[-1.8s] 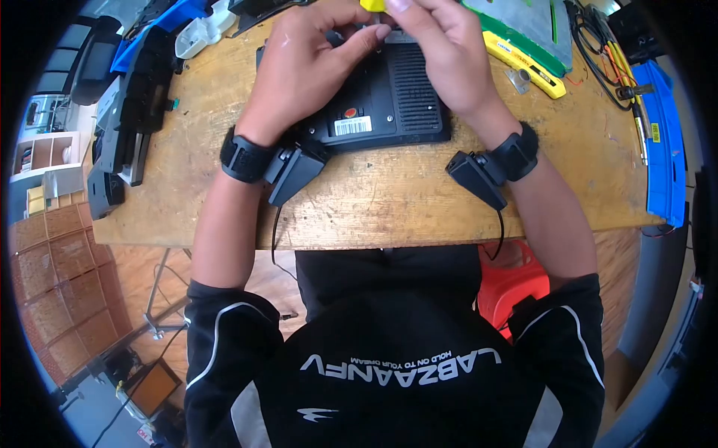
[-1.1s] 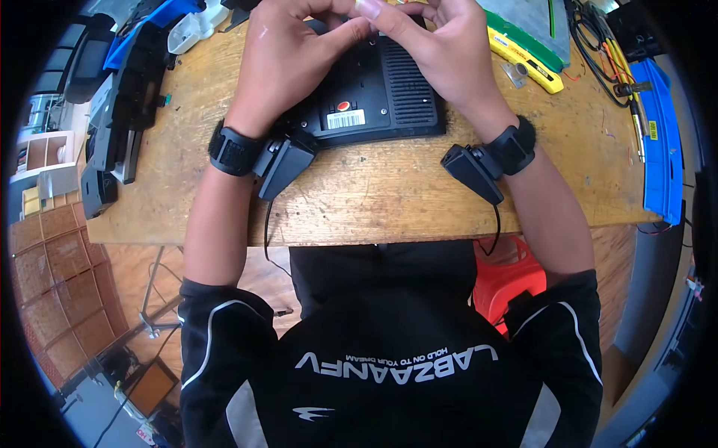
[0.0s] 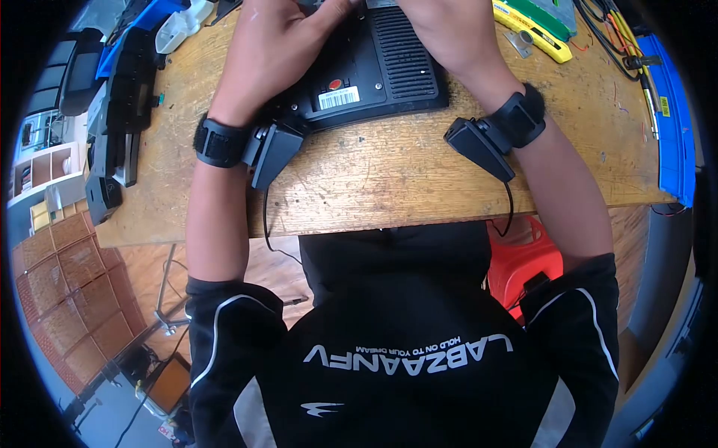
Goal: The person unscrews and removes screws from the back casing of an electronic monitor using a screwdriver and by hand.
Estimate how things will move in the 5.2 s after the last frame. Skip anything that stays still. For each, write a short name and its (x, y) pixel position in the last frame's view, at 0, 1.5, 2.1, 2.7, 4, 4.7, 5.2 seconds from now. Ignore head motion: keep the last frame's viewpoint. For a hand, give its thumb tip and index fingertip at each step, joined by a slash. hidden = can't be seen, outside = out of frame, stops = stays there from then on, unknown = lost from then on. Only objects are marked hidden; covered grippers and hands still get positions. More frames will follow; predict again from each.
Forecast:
left hand: outside outside outside outside (356, 8)/(344, 5) (362, 2)/outside (354, 2)/outside

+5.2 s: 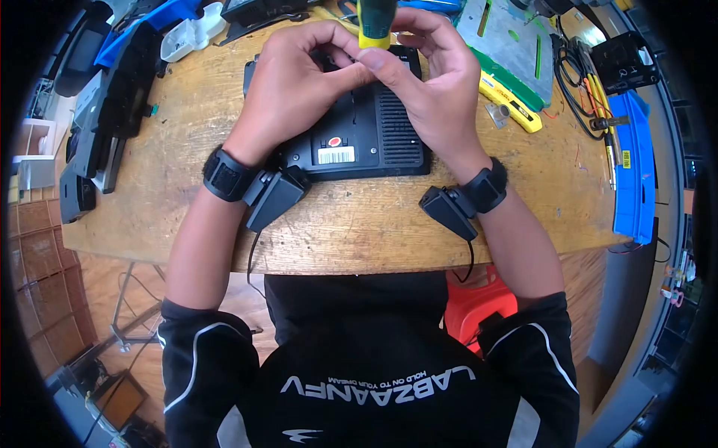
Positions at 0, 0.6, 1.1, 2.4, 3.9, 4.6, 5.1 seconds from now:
green and yellow screwdriver: (375, 25) (376, 27) (380, 24) (421, 18) (411, 27) (407, 41) (407, 42)
left hand: (369, 67)/(357, 56) (363, 67)/(356, 52) (370, 72)/(357, 60) (366, 82)/(359, 71) (371, 84)/(361, 69) (368, 83)/(370, 68) (367, 80)/(363, 69)
right hand: (366, 53)/(383, 16) (367, 53)/(392, 11) (364, 51)/(384, 11) (418, 18)/(404, 14) (422, 19)/(407, 30) stops

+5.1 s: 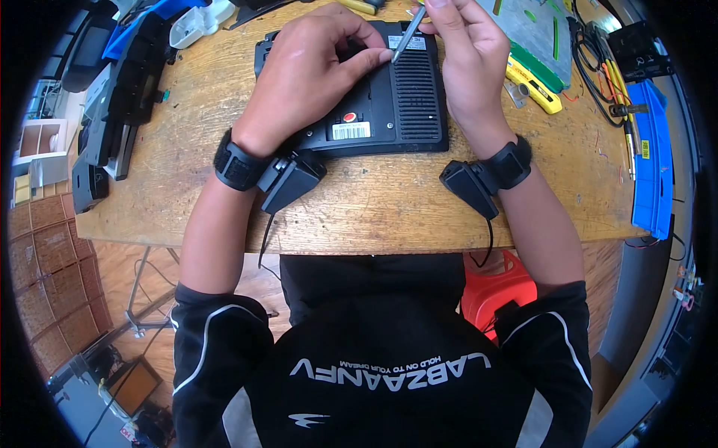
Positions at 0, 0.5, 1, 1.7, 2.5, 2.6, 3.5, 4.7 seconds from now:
green and yellow screwdriver: (420, 16) (418, 16) (418, 15) outside outside (416, 0) (404, 8) (391, 30)
black monitor: (355, 93) (355, 93) (355, 93) (355, 93) (351, 90) (351, 89) (351, 87) (348, 77)
left hand: (380, 55)/(376, 44) (380, 58)/(379, 43) (379, 47)/(365, 42) (225, 40)/(219, 36) (312, 53)/(297, 21) (319, 56)/(304, 25) (326, 48)/(311, 22) (315, 26)/outside
right hand: outside/(416, 6) outside/(418, 8) outside/(416, 9) outside/(420, 16) (411, 10)/outside (405, 17)/(398, 4) (388, 16)/(393, 23) (377, 58)/(381, 43)

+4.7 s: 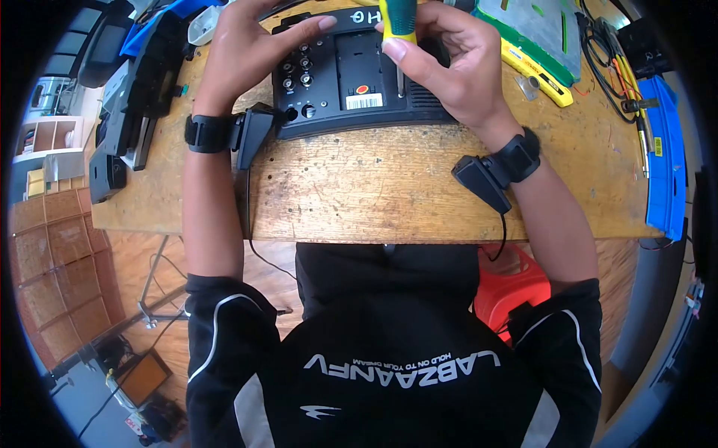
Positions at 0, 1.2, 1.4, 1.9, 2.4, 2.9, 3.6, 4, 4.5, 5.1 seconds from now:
green and yellow screwdriver: (399, 22) (408, 23) (412, 31) (404, 27) (391, 25) (399, 23) (404, 32) (408, 24) (394, 31) (431, 15)
left hand: (328, 21)/outside (410, 86)/(397, 71) (409, 79)/(392, 68) (387, 85)/(389, 70) (389, 87)/(384, 74) (395, 91)/(393, 73) (408, 86)/(401, 72) (408, 87)/(392, 72) (400, 92)/(377, 82) (399, 99)/(392, 81)
right hand: (387, 48)/(391, 35) (377, 53)/(382, 12) (372, 59)/(383, 21) (379, 54)/(397, 16) (389, 47)/(390, 11) (391, 52)/(401, 17) (406, 36)/(394, 14) (385, 57)/(390, 21) (381, 44)/(387, 27) (436, 4)/(417, 5)

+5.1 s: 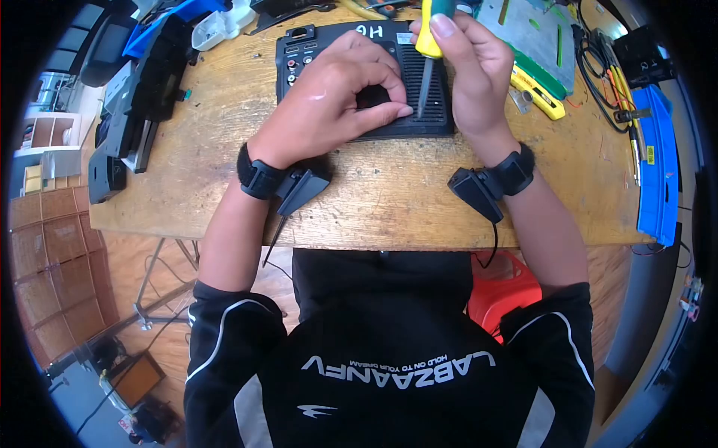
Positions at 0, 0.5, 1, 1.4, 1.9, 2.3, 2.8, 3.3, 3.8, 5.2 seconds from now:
green and yellow screwdriver: (432, 34) (433, 17) (429, 19) (381, 52) (357, 62) (354, 62) (344, 56) (338, 45) (341, 41) (347, 38)
left hand: (398, 114)/(392, 96) (249, 32)/(253, 28) (245, 59)/(244, 55) (251, 41)/(254, 33) (312, 88)/(322, 77) (318, 107)/(326, 91) (324, 112)/(328, 93) (325, 113)/(325, 93) (323, 113)/(321, 100) (315, 108)/(319, 91)
right hand: (436, 24)/(419, 23) (427, 23)/(414, 33) (419, 27)/(411, 26) (359, 73)/(364, 41) (327, 88)/(345, 53) (334, 92)/(340, 61) (330, 109)/(341, 50) (326, 95)/(330, 61) (329, 92)/(328, 60) (325, 103)/(338, 54)

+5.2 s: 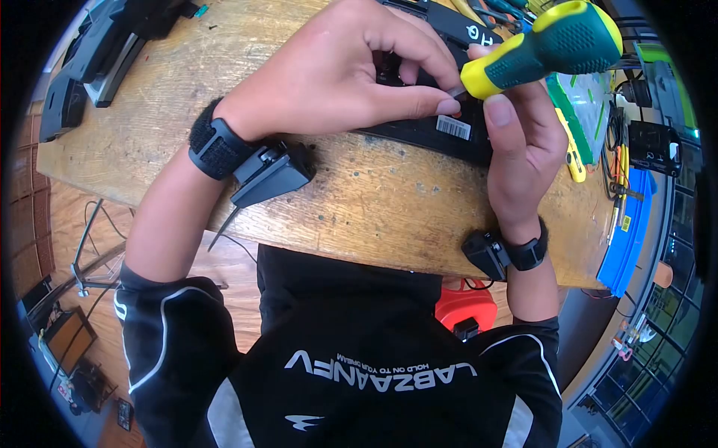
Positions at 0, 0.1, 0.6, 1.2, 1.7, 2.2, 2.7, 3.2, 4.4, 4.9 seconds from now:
green and yellow screwdriver: (522, 59) (519, 62) (518, 56) (529, 75) (526, 73) (535, 83) (589, 80) (571, 64) (570, 63) (578, 61)
small silver screw: hidden hidden hidden hidden hidden (428, 110) hidden hidden hidden outside
left hand: (443, 109)/(455, 90) (439, 111)/(449, 90) (444, 103)/(446, 91) (438, 113)/(446, 92) (440, 109)/(446, 89) (410, 101)/(426, 85) (408, 114)/(418, 97) (408, 117)/(423, 107) outside (419, 88)/outside
right hand: (456, 109)/(484, 59) (456, 114)/(484, 61) (472, 105)/(487, 58) (469, 115)/(489, 51) (485, 124)/(494, 52) (499, 105)/(497, 61) (583, 86)/(570, 57) (561, 73)/(546, 49) (552, 73)/(544, 57) (569, 73)/(554, 53)

